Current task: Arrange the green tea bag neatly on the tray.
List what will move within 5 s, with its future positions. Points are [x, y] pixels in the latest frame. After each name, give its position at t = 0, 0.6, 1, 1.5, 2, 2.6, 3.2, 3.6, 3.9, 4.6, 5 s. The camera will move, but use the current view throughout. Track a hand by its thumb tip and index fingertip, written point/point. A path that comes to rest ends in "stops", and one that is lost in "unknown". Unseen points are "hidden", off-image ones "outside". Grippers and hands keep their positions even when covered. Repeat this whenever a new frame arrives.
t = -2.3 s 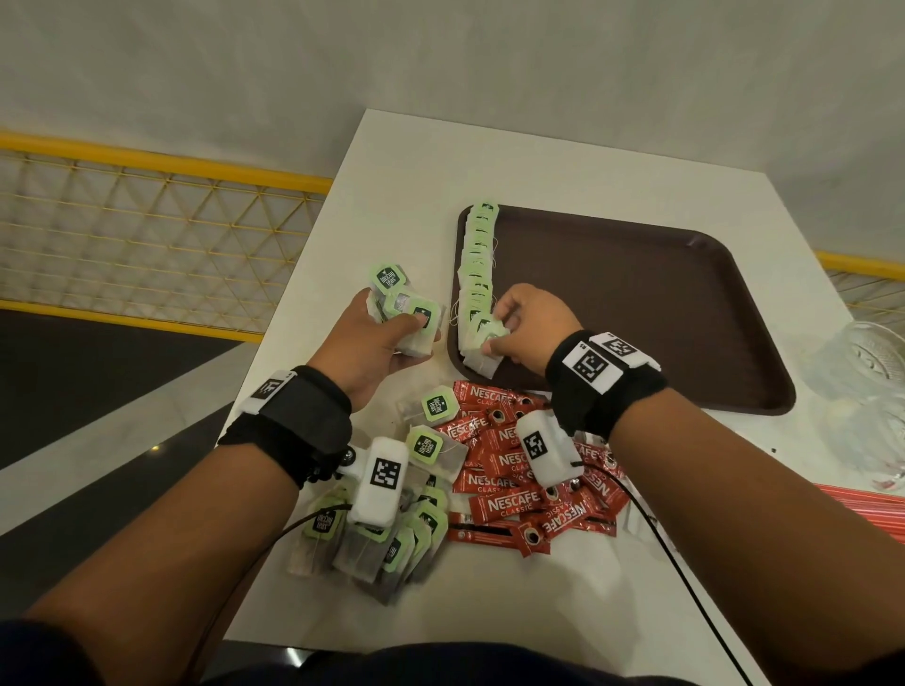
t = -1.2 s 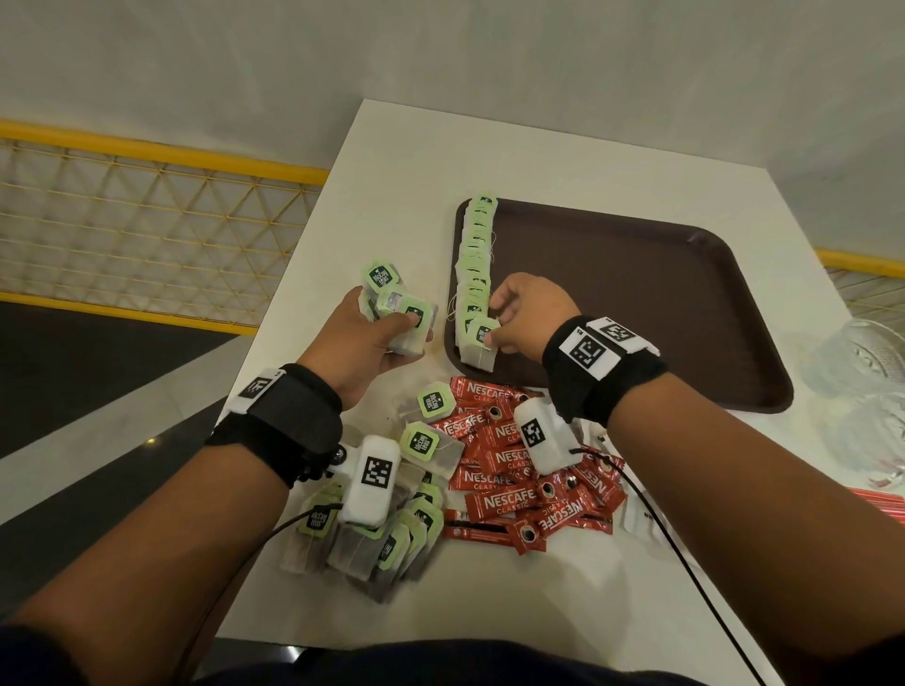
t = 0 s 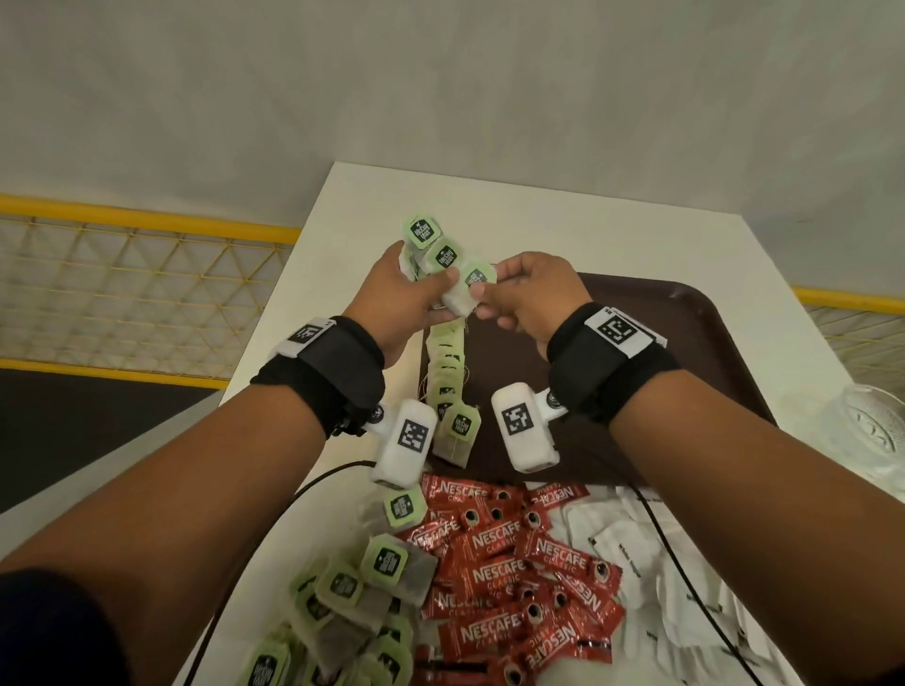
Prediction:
bunch of green tea bags: [428, 252] [406, 244] [412, 253] [429, 248] [434, 248] [423, 261] [423, 269] [425, 273] [411, 258] [404, 253] [419, 265]
green tea bag: hidden hidden hidden [453, 267] [470, 263] [482, 280] hidden hidden hidden hidden hidden
green tea bag: hidden hidden hidden hidden hidden hidden hidden hidden [443, 261] [481, 286] [479, 291]
left hand: [455, 274]/[452, 259] [430, 264]/[424, 247] [435, 275]/[430, 257] [455, 273]/[450, 259] [439, 232]/[448, 240] [431, 242]/[438, 248] [436, 252]/[438, 259] [424, 273]/[441, 268] [434, 281]/[445, 268] [428, 256]/[432, 257] [435, 290]/[449, 270]
right hand: [469, 288]/[489, 279] [490, 272]/[491, 268] [478, 275]/[496, 279] [461, 248]/[462, 258] [475, 267]/[481, 261] [483, 279]/[500, 288] [481, 273]/[490, 271] [477, 283]/[492, 286] [455, 249]/[465, 263] [479, 282]/[497, 289] [474, 255]/[494, 267]

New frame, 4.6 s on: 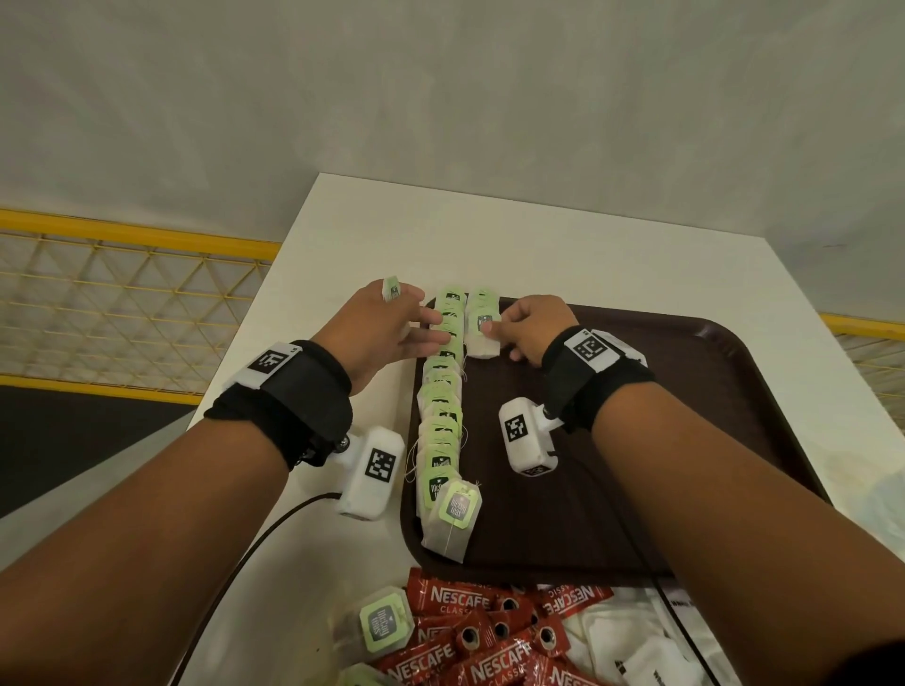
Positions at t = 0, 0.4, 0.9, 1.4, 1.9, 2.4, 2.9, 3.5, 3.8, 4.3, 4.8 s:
bunch of green tea bags: [392, 290] [410, 305] [476, 309] [479, 342] stops
green tea bag: hidden hidden hidden hidden outside outside outside [414, 622] [484, 454] [495, 363] [492, 358]
bunch of green tea bags: hidden hidden hidden outside outside outside outside [319, 597] [372, 450] [418, 364] [412, 363]
left hand: [420, 296]/[425, 296] [428, 338]/[445, 312] [434, 331]/[439, 315] [420, 376]/[413, 355] [388, 398]/[380, 393] outside outside [317, 635]/[298, 618] [388, 467]/[369, 459] [431, 363]/[425, 357] [420, 352]/[417, 353]
right hand: [480, 320]/[500, 329] [474, 291]/[497, 304] [484, 300]/[496, 297] [478, 331]/[498, 332] [438, 412]/[461, 405] outside/[312, 650] outside/[344, 676] [404, 629]/[406, 611] [490, 454]/[489, 435] [499, 354]/[510, 343] [493, 344]/[502, 334]

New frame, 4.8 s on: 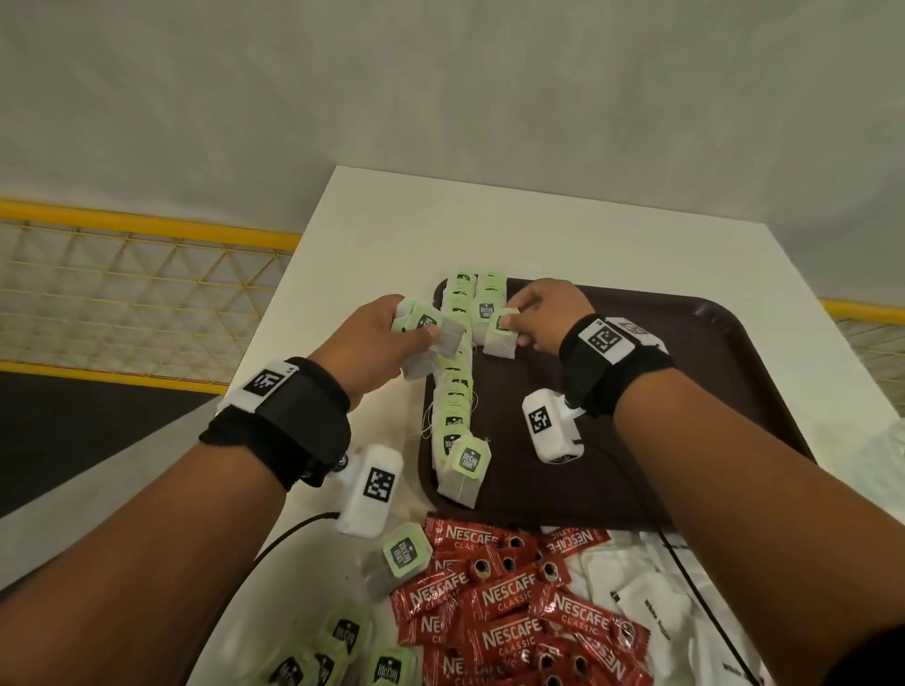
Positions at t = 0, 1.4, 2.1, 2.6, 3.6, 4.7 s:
bunch of green tea bags: [427, 335] [430, 332] [420, 327] [442, 307] [436, 334] [492, 371]
green tea bag: hidden [452, 333] [489, 341] hidden hidden hidden
green tea bag: hidden hidden hidden [456, 358] [490, 357] hidden
left hand: [435, 322]/[432, 323] [456, 333]/[447, 326] [434, 334]/[441, 322] [467, 335]/[456, 310] [423, 328]/[435, 338] [419, 352]/[429, 355]
right hand: [501, 319]/[510, 310] [463, 328]/[467, 327] [495, 350]/[503, 352] [463, 351]/[468, 342] [500, 354]/[512, 357] [496, 361]/[517, 364]

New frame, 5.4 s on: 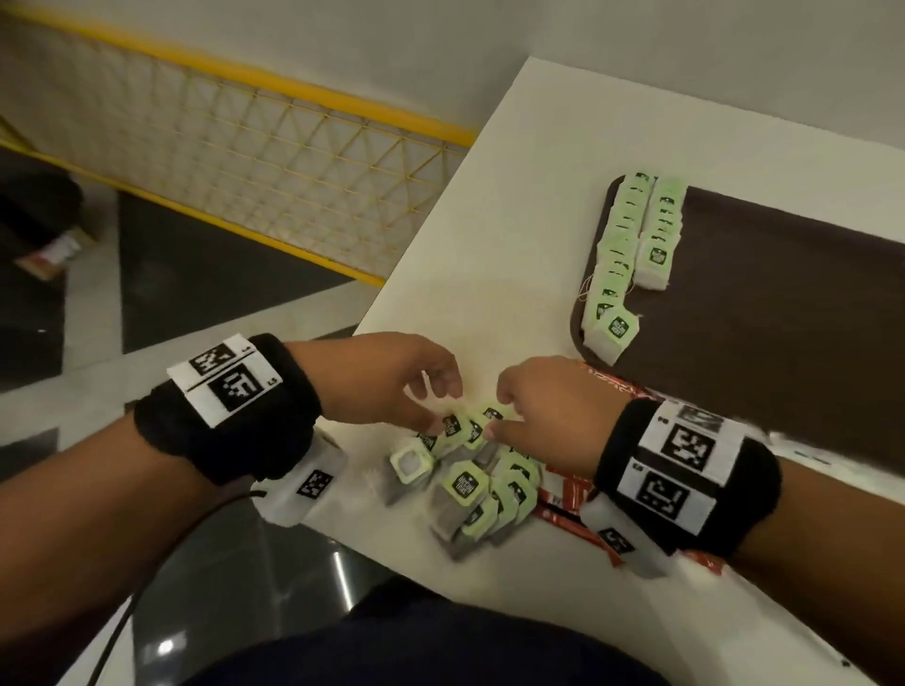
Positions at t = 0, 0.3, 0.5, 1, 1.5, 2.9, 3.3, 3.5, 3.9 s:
green tea bag: [489, 423] [487, 421] [483, 424] [497, 374] [603, 284] [651, 275] hidden hidden hidden
bunch of green tea bags: [431, 446] [428, 442] [430, 442] [449, 366] [586, 246] [595, 236] [620, 227] [608, 238] [589, 238]
green tea bag: hidden hidden hidden hidden hidden hidden [643, 263] [661, 282] [649, 282]
left hand: [448, 426]/[462, 394] [428, 467]/[458, 401] [437, 464]/[453, 410] [463, 352]/[446, 357] [603, 237]/[593, 239] [618, 250]/[597, 223] [645, 249]/[643, 232] [609, 249]/[617, 241] [588, 249]/[602, 239]
right hand: [476, 419]/[499, 397] [464, 433]/[502, 418] [464, 433]/[493, 407] [501, 370]/[514, 355] [621, 268]/[629, 258] [661, 233]/[671, 245] [655, 269]/[659, 263] [675, 288]/[677, 283] [664, 286]/[665, 283]

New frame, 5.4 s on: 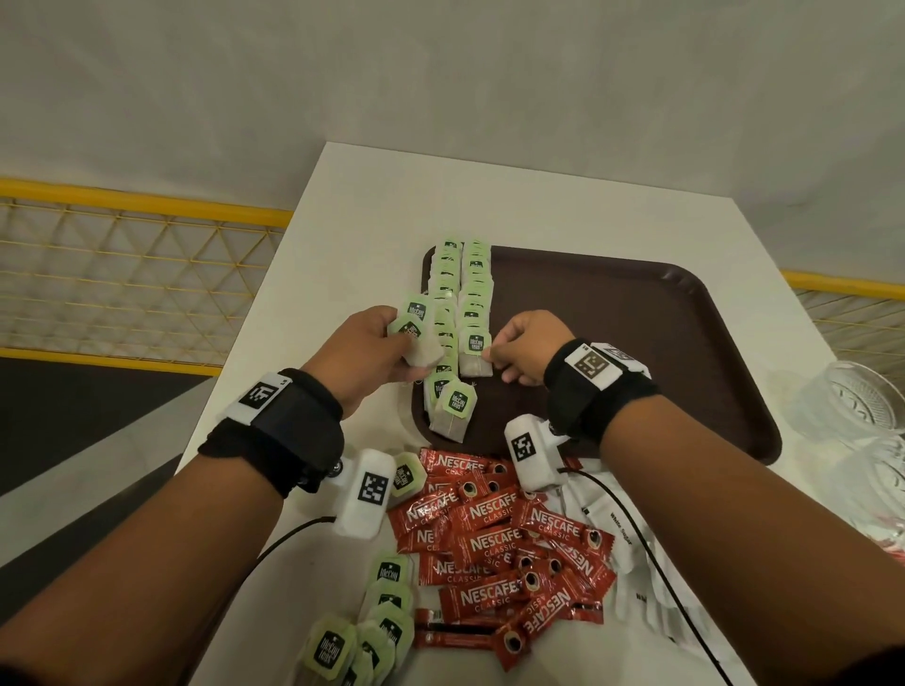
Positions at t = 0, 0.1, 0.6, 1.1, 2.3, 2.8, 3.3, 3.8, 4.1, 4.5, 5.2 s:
bunch of green tea bags: [416, 330] [422, 333] [434, 321] [432, 340] [478, 374] [476, 376] [476, 376] [476, 376] [476, 376] [476, 376] hidden
green tea bag: [404, 477] [404, 477] [404, 477] [404, 477] [404, 477] [397, 479] [394, 479] [400, 450] [451, 416] [499, 387] [480, 386]
bunch of green tea bags: [353, 645] [353, 645] [353, 645] [353, 645] [353, 645] [353, 645] [360, 635] [374, 607] [371, 564] [402, 422] [426, 377]
left hand: [414, 343]/[425, 334] [421, 341]/[426, 334] [430, 317]/[431, 335] [426, 340]/[421, 346] [442, 403]/[421, 408] [375, 508]/[337, 506] outside/[347, 601] outside/[364, 604] [383, 627]/[361, 584] [429, 446]/[404, 432] [436, 372]/[432, 366]
right hand: [484, 352]/[494, 351] [484, 340]/[498, 344] [485, 351]/[490, 351] [478, 363]/[499, 352] [479, 375]/[503, 373] [394, 481]/[396, 440] [392, 487]/[395, 465] [402, 465]/[409, 457] [450, 426]/[456, 416] [501, 384]/[504, 383] [483, 373]/[503, 367]

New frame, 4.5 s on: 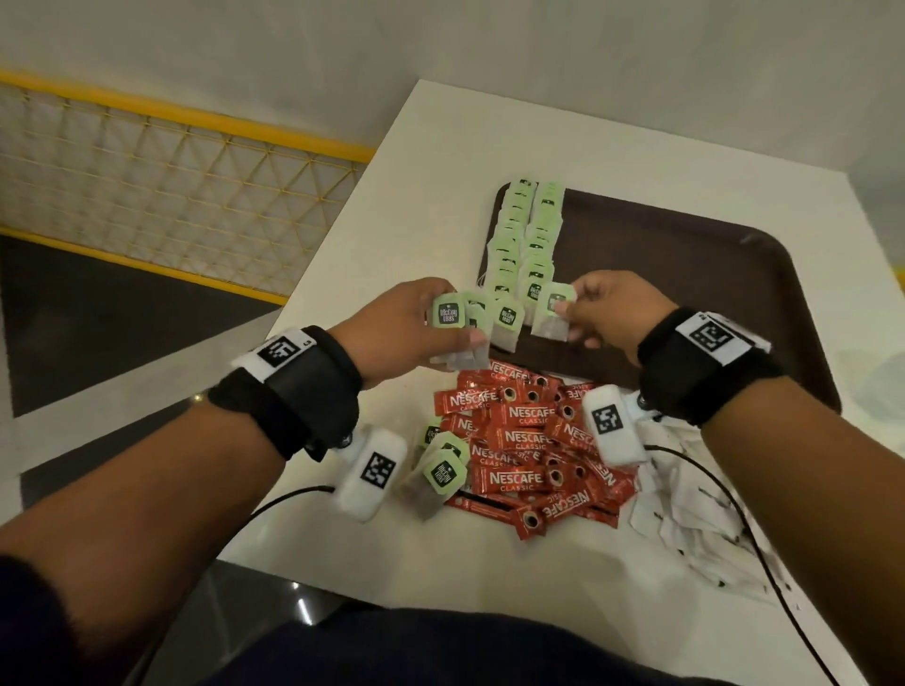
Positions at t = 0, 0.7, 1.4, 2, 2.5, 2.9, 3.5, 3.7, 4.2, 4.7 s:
green tea bag: [553, 311] [535, 311] [538, 324] hidden hidden hidden hidden hidden hidden hidden
bunch of green tea bags: [460, 325] [486, 290] [504, 295] [473, 291] [474, 291] [499, 295] [480, 295] [491, 304] [539, 325] [539, 331]
green tea bag: hidden hidden [553, 278] [537, 329] [538, 318] hidden hidden hidden hidden hidden
green tea bag: hidden hidden hidden hidden hidden [531, 302] [538, 331] [537, 332] hidden hidden
left hand: [483, 336]/[462, 325] [498, 278]/[494, 276] [514, 285]/[515, 272] [479, 282]/[476, 271] [476, 283]/[479, 274] [512, 291]/[511, 272] [485, 288]/[495, 277] [495, 292]/[488, 280] [519, 310]/[511, 294] [475, 327]/[470, 321]
right hand: [556, 305]/[559, 308] [540, 297]/[560, 294] [564, 281]/[562, 285] [545, 335]/[554, 329] [545, 321]/[554, 318] [528, 299]/[536, 302] [539, 327]/[553, 326] [539, 327]/[560, 319] [537, 336]/[552, 337] [538, 331]/[566, 326]

